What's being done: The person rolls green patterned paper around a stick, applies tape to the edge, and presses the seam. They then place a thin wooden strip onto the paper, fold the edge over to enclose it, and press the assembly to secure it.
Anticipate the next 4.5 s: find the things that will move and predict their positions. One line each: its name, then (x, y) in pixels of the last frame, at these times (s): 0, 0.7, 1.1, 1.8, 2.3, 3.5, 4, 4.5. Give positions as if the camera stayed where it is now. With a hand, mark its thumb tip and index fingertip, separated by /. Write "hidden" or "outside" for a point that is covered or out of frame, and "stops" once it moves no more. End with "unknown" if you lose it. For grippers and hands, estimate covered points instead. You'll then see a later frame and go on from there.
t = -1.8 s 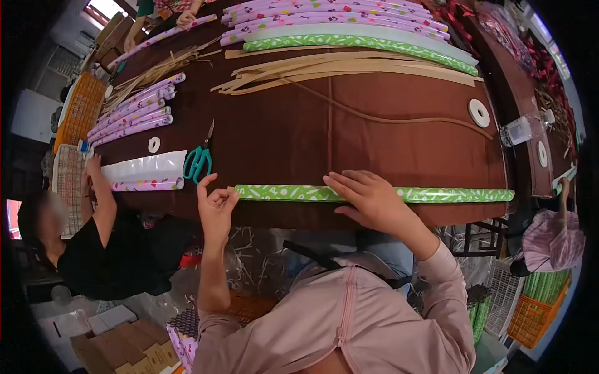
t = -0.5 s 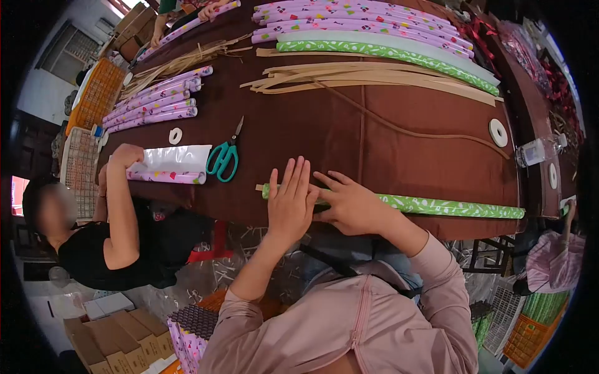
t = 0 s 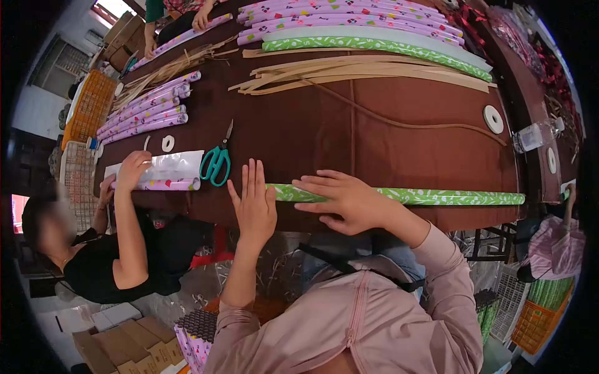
green patterned paper tube with wooden strip: (382, 195) (375, 195) (390, 196) (385, 195) (387, 196) (391, 198) (396, 197) (402, 197)
left hand: (270, 187)/(258, 162) (271, 186)/(257, 161) (272, 186)/(259, 160) (283, 184)/(264, 162) (318, 201)/(316, 170) unknown
right hand: (325, 222)/(302, 211) (339, 228)/(365, 184) (403, 215)/(423, 186) (401, 214)/(422, 186) (403, 217)/(421, 189) (397, 203)/(400, 172) (404, 197)/(410, 168) (427, 219)/(439, 176)

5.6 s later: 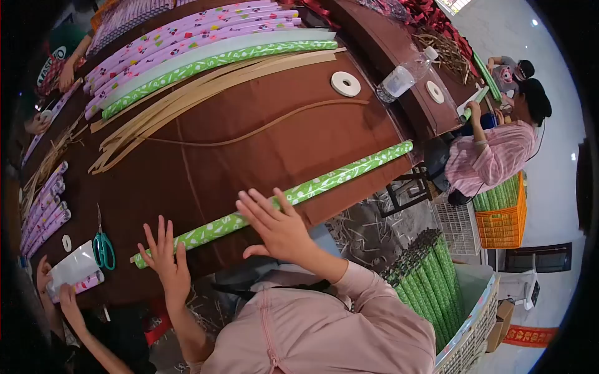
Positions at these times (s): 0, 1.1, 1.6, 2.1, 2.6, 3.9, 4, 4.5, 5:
green patterned paper tube with wooden strip: (262, 210) (269, 207) (246, 217) (248, 215) (271, 206) (267, 212) (269, 208) (333, 164) (392, 208)
left hand: (178, 242)/(169, 221) (179, 243)/(169, 222) (181, 243)/(170, 222) (156, 248)/(147, 229) (149, 252)/(140, 233) (120, 268)/(115, 255) (115, 273)/(108, 262) (326, 231)/(383, 166) (450, 242)/(448, 224)
right hand: (243, 255)/(241, 202) (305, 226)/(306, 197) (303, 222)/(299, 195) (304, 217)/(302, 193) (318, 215)/(321, 198) (355, 190)/(360, 165) (364, 200)/(376, 173) (366, 250)/(375, 235) (355, 235)/(366, 229)

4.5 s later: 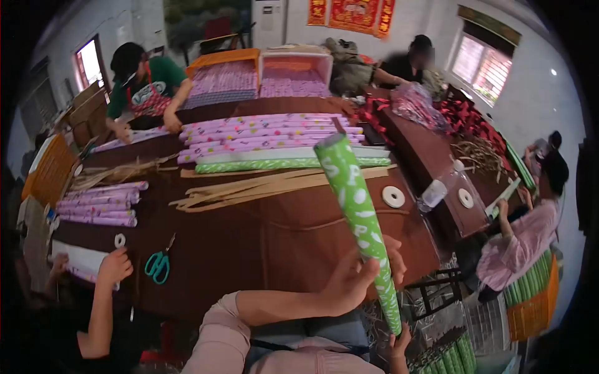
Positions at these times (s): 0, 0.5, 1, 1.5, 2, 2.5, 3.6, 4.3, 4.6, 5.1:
green patterned paper tube with wooden strip: (374, 254) (415, 294) (473, 301) outside outside hidden hidden hidden hidden hidden
green patterned paper roll with loose white flap: (290, 164) (290, 164) (290, 164) (290, 164) (290, 164) (290, 164) (300, 162) (291, 151) (283, 165) (304, 278)
left hand: (366, 261)/(397, 243) (450, 303)/(452, 295) (416, 365)/(465, 304) outside outside (348, 305)/(402, 334) (278, 169)/(278, 157) (269, 158)/(267, 147) (232, 179)/(237, 162) (266, 288)/(272, 276)
right hand: (389, 332)/(400, 322) (383, 322)/(393, 318) (405, 325)/(416, 323) outside outside outside (433, 311)/(446, 304) (419, 291)/(428, 282) (359, 255)/(367, 235) (342, 291)/(346, 274)

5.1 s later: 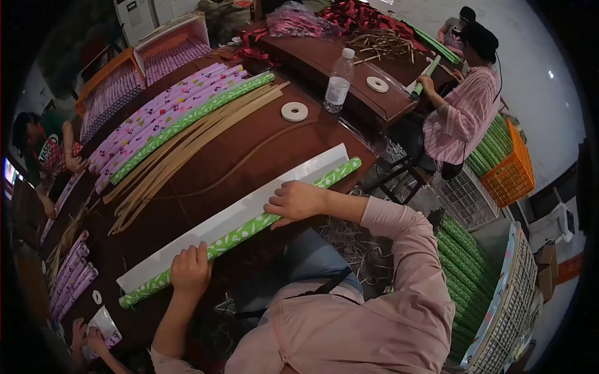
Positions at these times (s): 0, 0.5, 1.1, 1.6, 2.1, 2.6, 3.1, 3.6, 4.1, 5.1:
green patterned paper roll with loose white flap: (243, 231) (243, 233) (238, 231) (251, 212) (252, 205) (254, 209) (252, 214) (229, 231) (216, 241) (192, 245)
white tape roll: (294, 112) (294, 112) (294, 112) (294, 112) (294, 112) (293, 109) (288, 106) (202, 221) (166, 256) (161, 264)
left hand: (206, 259)/(202, 246) (207, 266)/(195, 250) (208, 268)/(195, 256) (200, 264)/(192, 249) (196, 260)/(187, 245) (202, 264)/(196, 250) (205, 266)/(197, 252) (205, 267)/(196, 253) (205, 268)/(195, 255) (151, 279)/(144, 277)
right hand: (275, 227)/(268, 208) (295, 207)/(283, 196) (284, 212)/(275, 197) (277, 211)/(269, 195) (272, 207)/(264, 193) (279, 124)/(281, 114) (288, 115)/(291, 108) (186, 206)/(192, 222) (146, 242)/(152, 250) (168, 272)/(153, 265)

